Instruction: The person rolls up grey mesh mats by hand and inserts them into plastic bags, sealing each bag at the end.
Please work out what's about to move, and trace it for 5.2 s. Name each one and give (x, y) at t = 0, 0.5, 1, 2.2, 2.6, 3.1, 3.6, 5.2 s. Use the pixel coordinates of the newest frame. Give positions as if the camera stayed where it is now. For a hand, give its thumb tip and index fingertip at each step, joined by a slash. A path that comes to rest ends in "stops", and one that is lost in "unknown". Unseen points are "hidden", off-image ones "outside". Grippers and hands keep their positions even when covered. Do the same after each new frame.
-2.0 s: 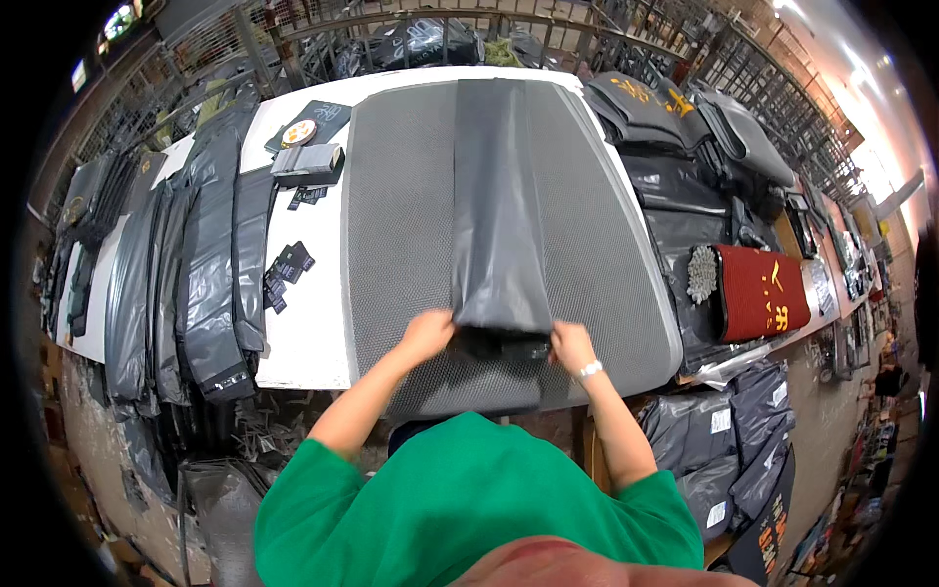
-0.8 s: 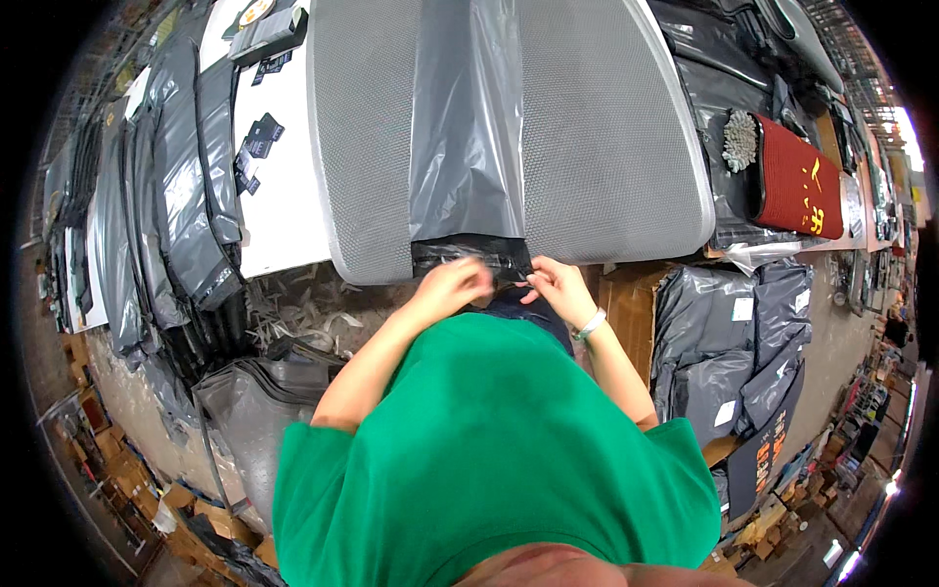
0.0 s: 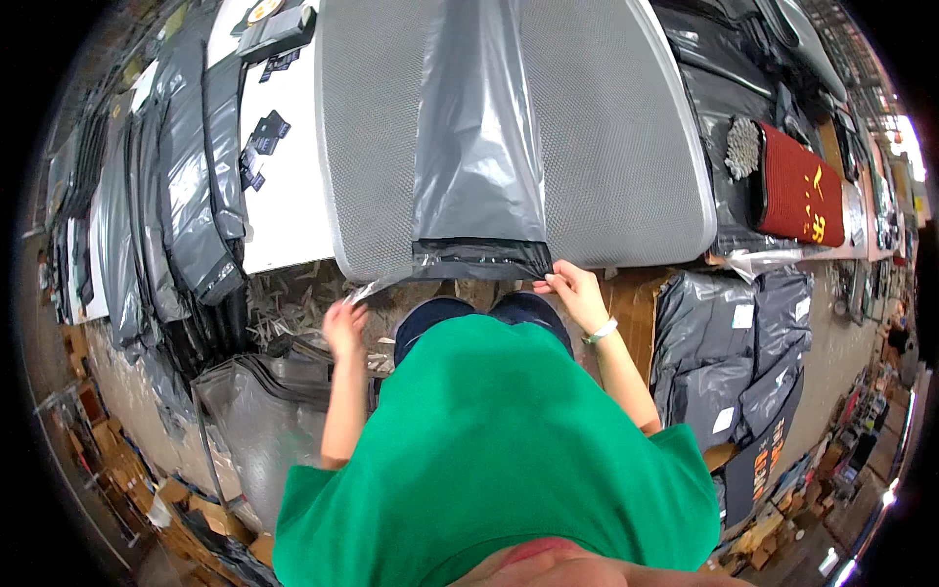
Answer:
grey plastic bag with rolled mat inside: (478, 135) (460, 104) (480, 70) (435, 93) (270, 227) (61, 303) (101, 252) (89, 269)
grey plastic bag with rolled mat inside: hidden hidden hidden hidden (156, 223) (156, 223) (156, 223) (120, 265)
left hand: (346, 303)/(347, 300) (374, 201)/(389, 165) (437, 185)/(453, 176) (452, 210)/(419, 194) (281, 337)/(257, 312) (96, 363)/(85, 366) (124, 325)/(115, 342) (142, 306)/(136, 288)
right hand: (549, 277)/(546, 279) (505, 220)/(478, 209) (561, 180)/(560, 185) (489, 235)/(490, 225) (381, 144)/(369, 144) (103, 271)/(98, 243) (348, 216)/(350, 208) (168, 256)/(184, 240)

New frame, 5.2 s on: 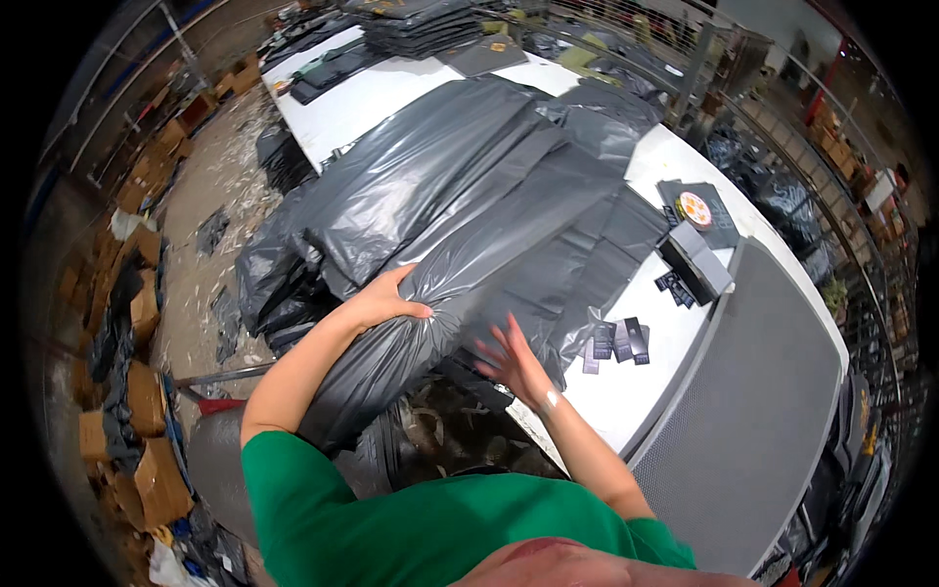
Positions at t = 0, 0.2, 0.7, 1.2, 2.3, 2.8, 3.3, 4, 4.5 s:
grey plastic bag with rolled mat inside: (472, 260) (425, 159) (416, 144) (392, 130) (416, 141) (416, 141) hidden hidden hidden
grey mesh mat: (748, 418) (748, 418) (748, 418) (748, 418) (748, 418) (748, 418) (748, 418) (771, 545) (785, 465)
small dark label card: hidden hidden hidden (594, 361) (585, 355) (601, 320) (725, 463) (725, 463) hidden
left hand: (428, 313)/(426, 268) (378, 223)/(370, 168) (412, 160)/(422, 131) (336, 174)/(354, 145) (588, 373)/(593, 341) (601, 347)/(596, 342) (600, 485)/(594, 460) (675, 528)/(653, 517) (768, 429)/(768, 401)
right hand: (514, 336)/(516, 320) (441, 210)/(454, 188) (611, 451)/(617, 438) (623, 551)/(644, 548) (600, 549)/(636, 537) (624, 550)/(636, 536) (657, 582)/(660, 574) outside (778, 509)/(793, 497)

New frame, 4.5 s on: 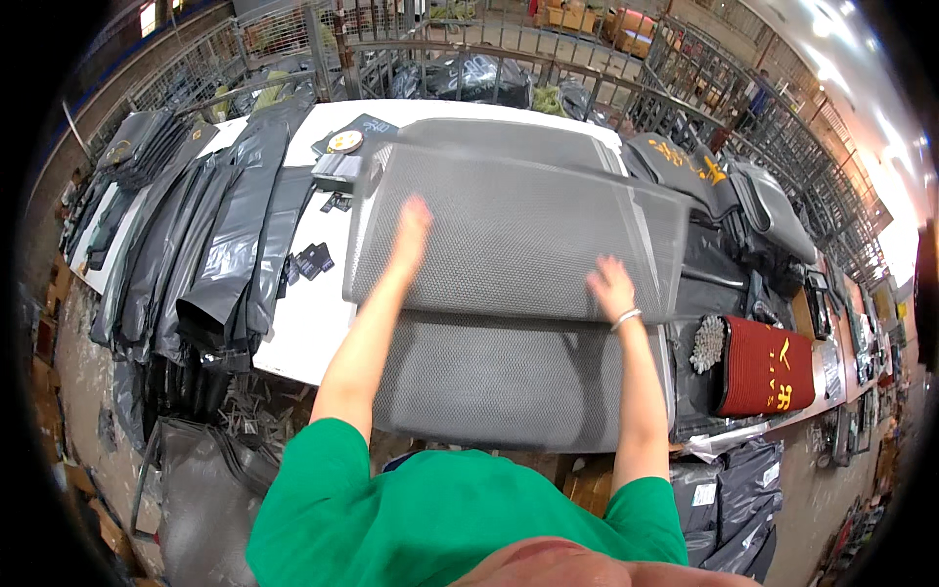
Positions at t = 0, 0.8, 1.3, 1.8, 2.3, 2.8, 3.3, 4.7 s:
grey mesh mat: (516, 235) (485, 331) (497, 303) (495, 295) (509, 239) (468, 384) (501, 330) (607, 310)
left hand: (432, 220)/(428, 205) (413, 402)/(420, 385) (439, 360)/(427, 337) (481, 238)/(472, 241) (488, 200)/(484, 183) (441, 360)/(450, 330) (499, 270)/(489, 259) (222, 337)/(217, 322)
right hand: (587, 279)/(602, 259) (576, 409)/(576, 393) (558, 364)/(567, 354) (535, 291)/(546, 277) (535, 237)/(534, 202) (516, 389)/(517, 354) (525, 303)/(540, 285) (589, 435)/(607, 406)

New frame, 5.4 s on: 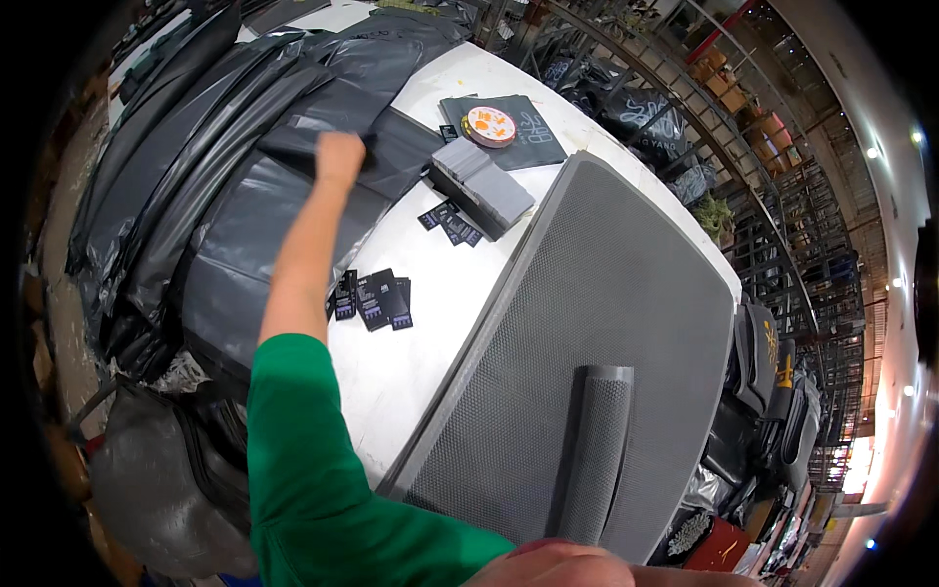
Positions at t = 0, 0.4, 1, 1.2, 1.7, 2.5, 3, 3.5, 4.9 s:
grey mesh mat: (594, 477) (591, 479) (578, 542) (588, 554) (576, 558) (586, 582) (544, 585) outside outside
grey plastic mailing bag: (340, 110) (289, 189) (495, 452) (477, 380) (461, 300) (503, 457) (492, 431) (512, 483) (662, 519)
left hand: (341, 149)/(333, 147) (259, 272)/(271, 279) (551, 538)/(553, 532) (518, 485)/(517, 465) (493, 386)/(501, 366) (475, 514)/(483, 510) (503, 483)/(502, 479) (487, 534)/(490, 529) (534, 547)/(527, 542)
right hand: (558, 571)/(595, 557) (560, 560)/(598, 541) outside outside outside outside outside outside (588, 581)/(590, 570)

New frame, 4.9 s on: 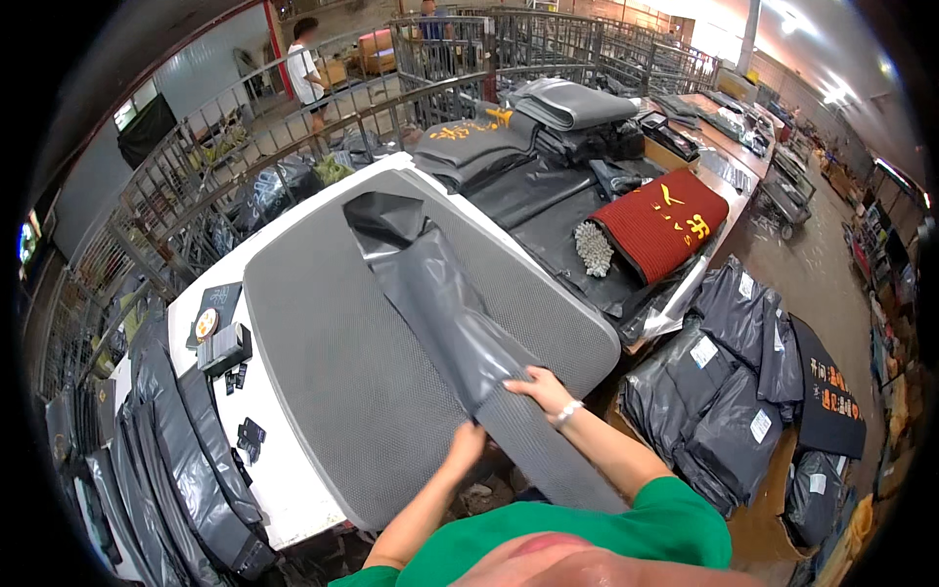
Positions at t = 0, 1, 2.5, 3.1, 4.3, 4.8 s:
grey plastic mailing bag: (440, 301) (409, 339) (417, 332) (421, 357) (410, 354) (424, 352)
clear adhesive backing strip: hidden hidden (468, 469) (408, 506) (397, 416) (253, 538)
left hand: (482, 424)/(483, 427) (410, 457)/(406, 453) (457, 462)/(452, 444) (373, 521)/(370, 515) (422, 436)/(422, 407) (263, 537)/(249, 527)
right hand: (508, 389)/(508, 382) (480, 417)/(478, 414) (481, 464)/(478, 468) (516, 457)/(513, 459) (527, 399)/(512, 395) (529, 402)/(521, 395)

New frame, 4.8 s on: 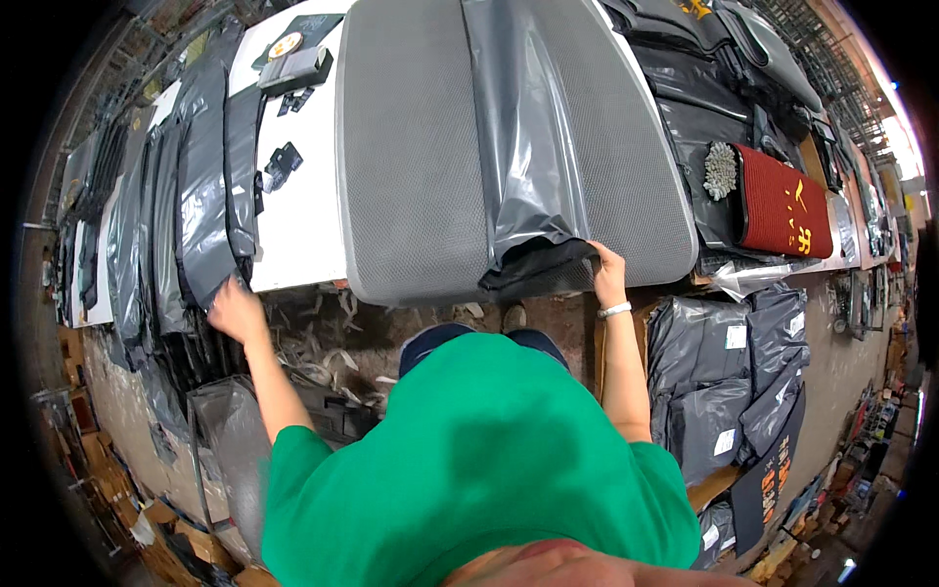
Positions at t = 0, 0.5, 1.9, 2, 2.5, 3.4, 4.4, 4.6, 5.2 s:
grey plastic mailing bag: (524, 139) (521, 134) (492, 139) (491, 140) (502, 147) (395, 244) (124, 286) stops
clear adhesive backing strip: (229, 289) (443, 180) hidden hidden hidden hidden hidden hidden hidden
left hand: (241, 289)/(230, 276) (484, 207)/(495, 199) (509, 302)/(528, 271) (525, 317)/(549, 294) (512, 283)/(527, 264) (272, 419)/(253, 422) (171, 282)/(159, 277) (239, 225)/(233, 212) (256, 195)/(258, 194)
right hand: (587, 253)/(583, 241) (590, 244)/(582, 238) (539, 215)/(518, 225) (534, 213)/(512, 229) (636, 367)/(639, 368) (440, 177)/(409, 185) (416, 228)/(420, 201) (432, 277)/(447, 227) (418, 285)/(437, 235)

